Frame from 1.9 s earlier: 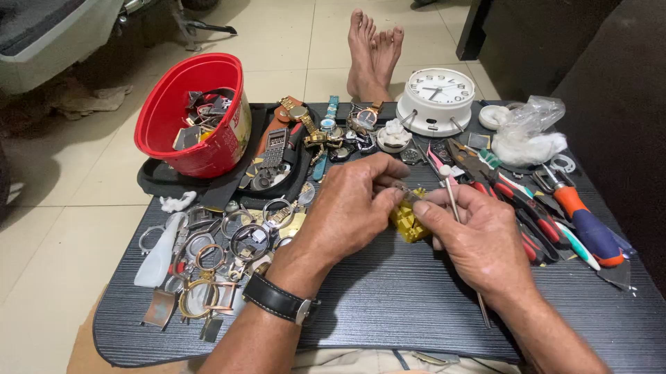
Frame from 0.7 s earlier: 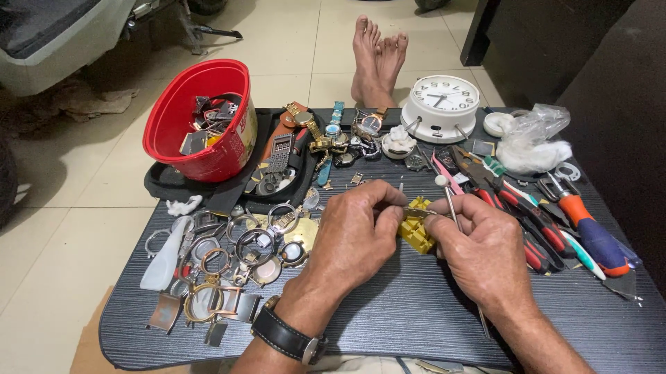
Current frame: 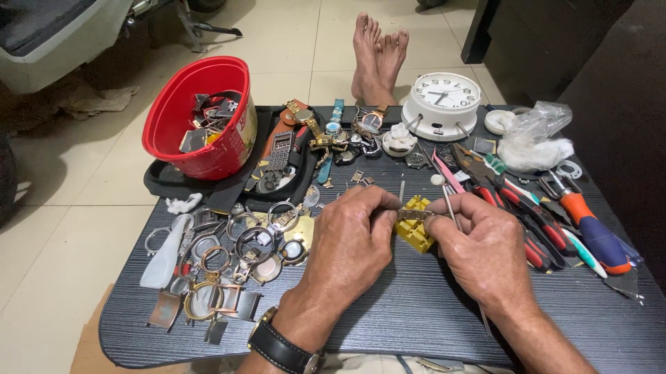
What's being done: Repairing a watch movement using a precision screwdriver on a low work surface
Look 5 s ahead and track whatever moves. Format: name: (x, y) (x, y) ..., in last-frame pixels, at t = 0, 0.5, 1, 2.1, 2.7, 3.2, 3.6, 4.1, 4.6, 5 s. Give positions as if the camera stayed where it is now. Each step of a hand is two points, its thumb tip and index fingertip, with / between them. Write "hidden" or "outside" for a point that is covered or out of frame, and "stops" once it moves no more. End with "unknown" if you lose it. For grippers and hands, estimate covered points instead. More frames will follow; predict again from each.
metal watch band piece: (413, 215) (415, 215) (415, 216) (412, 215) (412, 216) (413, 215) (412, 215) (412, 210) (415, 206) (423, 198)
left hand: (388, 219)/(394, 212) (393, 220)/(397, 217) (389, 218)/(399, 211) (387, 220)/(393, 214) (392, 222)/(396, 221) (395, 213)/(391, 222) (395, 216)/(397, 217) (397, 206)/(397, 208) (402, 210)/(417, 194) (405, 195)/(418, 190)
right hand: (436, 226)/(428, 219) (438, 225)/(428, 218) (443, 228)/(430, 212) (438, 222)/(432, 213) (432, 223)/(427, 217) (429, 223)/(428, 218) (428, 225)/(425, 212) (423, 224)/(421, 216) (428, 215)/(426, 210) (430, 218)/(430, 198)

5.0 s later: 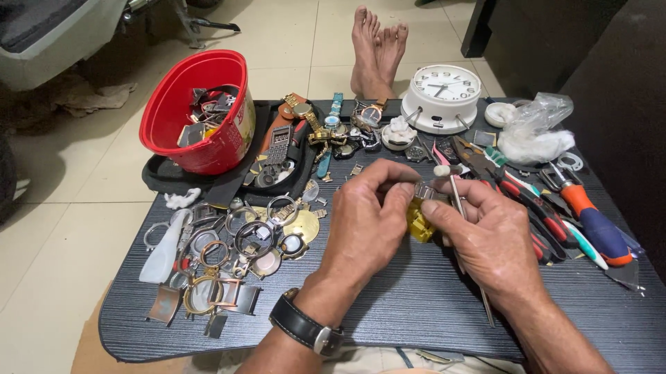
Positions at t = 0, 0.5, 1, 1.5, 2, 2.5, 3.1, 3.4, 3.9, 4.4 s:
left hand: (406, 189)/(418, 184) (418, 208)/(421, 187) (409, 196)/(414, 190) (405, 202)/(411, 196) (408, 207)/(409, 201) (399, 208)/(401, 199) (405, 202)/(407, 198) (398, 200)/(400, 197) (395, 204)/(397, 202) (396, 207)/(397, 202)
right hand: (431, 212)/(431, 192) (429, 220)/(429, 203) (441, 209)/(436, 201) (441, 208)/(437, 200) (435, 211)/(432, 205) (436, 212)/(433, 209) (441, 203)/(437, 198) (437, 204)/(434, 200) (435, 207)/(432, 207) (438, 205)/(433, 206)

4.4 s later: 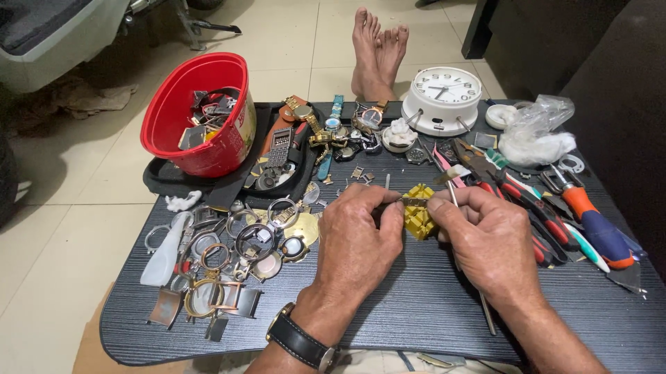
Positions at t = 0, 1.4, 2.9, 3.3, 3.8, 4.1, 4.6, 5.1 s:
left hand: (395, 208)/(397, 203) (395, 208)/(400, 203) (391, 204)/(396, 201) (387, 195)/(385, 195) (387, 199)/(390, 196) (388, 202)/(391, 197) (392, 203)/(400, 195) (398, 203)/(397, 202)
right hand: (438, 206)/(432, 208) (437, 203)/(434, 208) (429, 213)/(436, 201) (428, 214)/(432, 200) (430, 213)/(433, 202) (429, 215)/(432, 203) (425, 213)/(423, 209) (437, 204)/(433, 203)

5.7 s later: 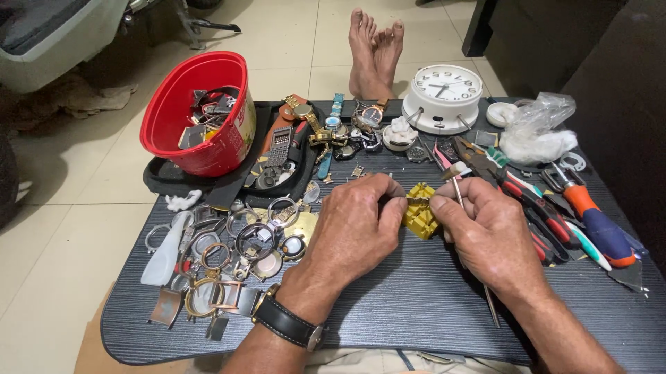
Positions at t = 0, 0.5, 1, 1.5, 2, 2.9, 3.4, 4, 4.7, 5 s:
thin metal pin punch: (390, 175) (390, 175) (390, 175) (390, 175) (390, 175) (389, 156) (373, 171) (380, 178) stops
left hand: (397, 204)/(396, 208) (397, 204)/(394, 211) (395, 205)/(398, 207) (391, 206)/(394, 210) (379, 196)/(386, 197) (384, 162)/(382, 162) (388, 179)/(384, 176) (393, 185)/(391, 184) stops

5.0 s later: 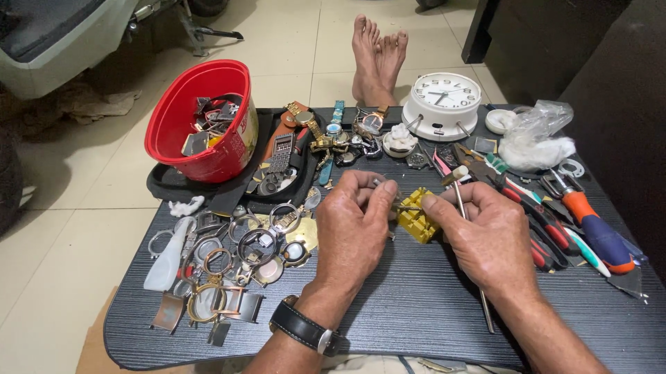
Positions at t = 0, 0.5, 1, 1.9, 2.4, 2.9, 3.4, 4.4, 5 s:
small watchmaker's hammer: (460, 201) (455, 196) (455, 197) (456, 197) (455, 193) (457, 196) (459, 198) (458, 198) (448, 185)
yellow watch band holder block: (417, 216) (414, 216) (415, 215) (414, 215) (416, 213) (416, 213) (417, 213) (419, 213) (431, 208)
thin metal pin punch: (377, 182) (369, 181) (371, 181) (374, 180) (378, 180) (386, 181) (386, 183) (394, 184) (413, 176)
left hand: (392, 190)/(387, 188) (385, 187)/(379, 185) (386, 187)/(380, 185) (390, 188)/(383, 183) (388, 183)/(382, 184) (399, 184)/(390, 186) (398, 186)/(392, 188) (405, 190)/(400, 184) (416, 191)/(416, 188)
right hand: (430, 206)/(438, 209) (410, 208)/(438, 208) (413, 208)/(438, 206) (420, 210)/(434, 211) (421, 207)/(435, 203) (420, 207)/(434, 204) (419, 206)/(436, 206) (420, 206)/(435, 204) (453, 193)/(436, 195)

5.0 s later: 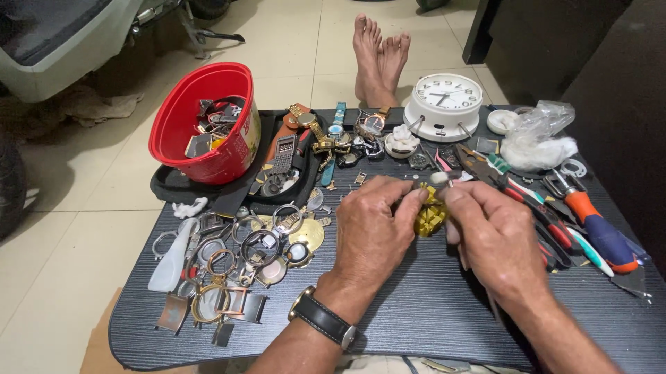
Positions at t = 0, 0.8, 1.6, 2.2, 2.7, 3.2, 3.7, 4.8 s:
small watchmaker's hammer: (450, 187) (458, 150) (454, 158) (461, 153) (454, 159) (449, 202) (455, 180) (444, 187)
yellow watch band holder block: (430, 211) (430, 211) (430, 211) (430, 211) (430, 211) (421, 219) (426, 214) (424, 224)
metal watch band piece: hidden hidden hidden hidden hidden (422, 201) (408, 198) (413, 199)
thin metal pin punch: (415, 179) (423, 180) (423, 182) (422, 184) (421, 185) (403, 175) (386, 167) (386, 170)
left hand: (418, 193)/(418, 190) (420, 195)/(422, 191) (421, 197)/(420, 191) (420, 200)/(420, 194) (420, 200)/(420, 195) (413, 188)/(407, 189) (401, 179)/(403, 193) (404, 177)/(405, 201)
right hand: (455, 195)/(438, 197) (464, 165)/(462, 153) (461, 175)/(453, 160) (473, 168)/(466, 157) (460, 172)/(458, 162) (432, 214)/(433, 200) (441, 185)/(440, 205) (433, 196)/(431, 213)

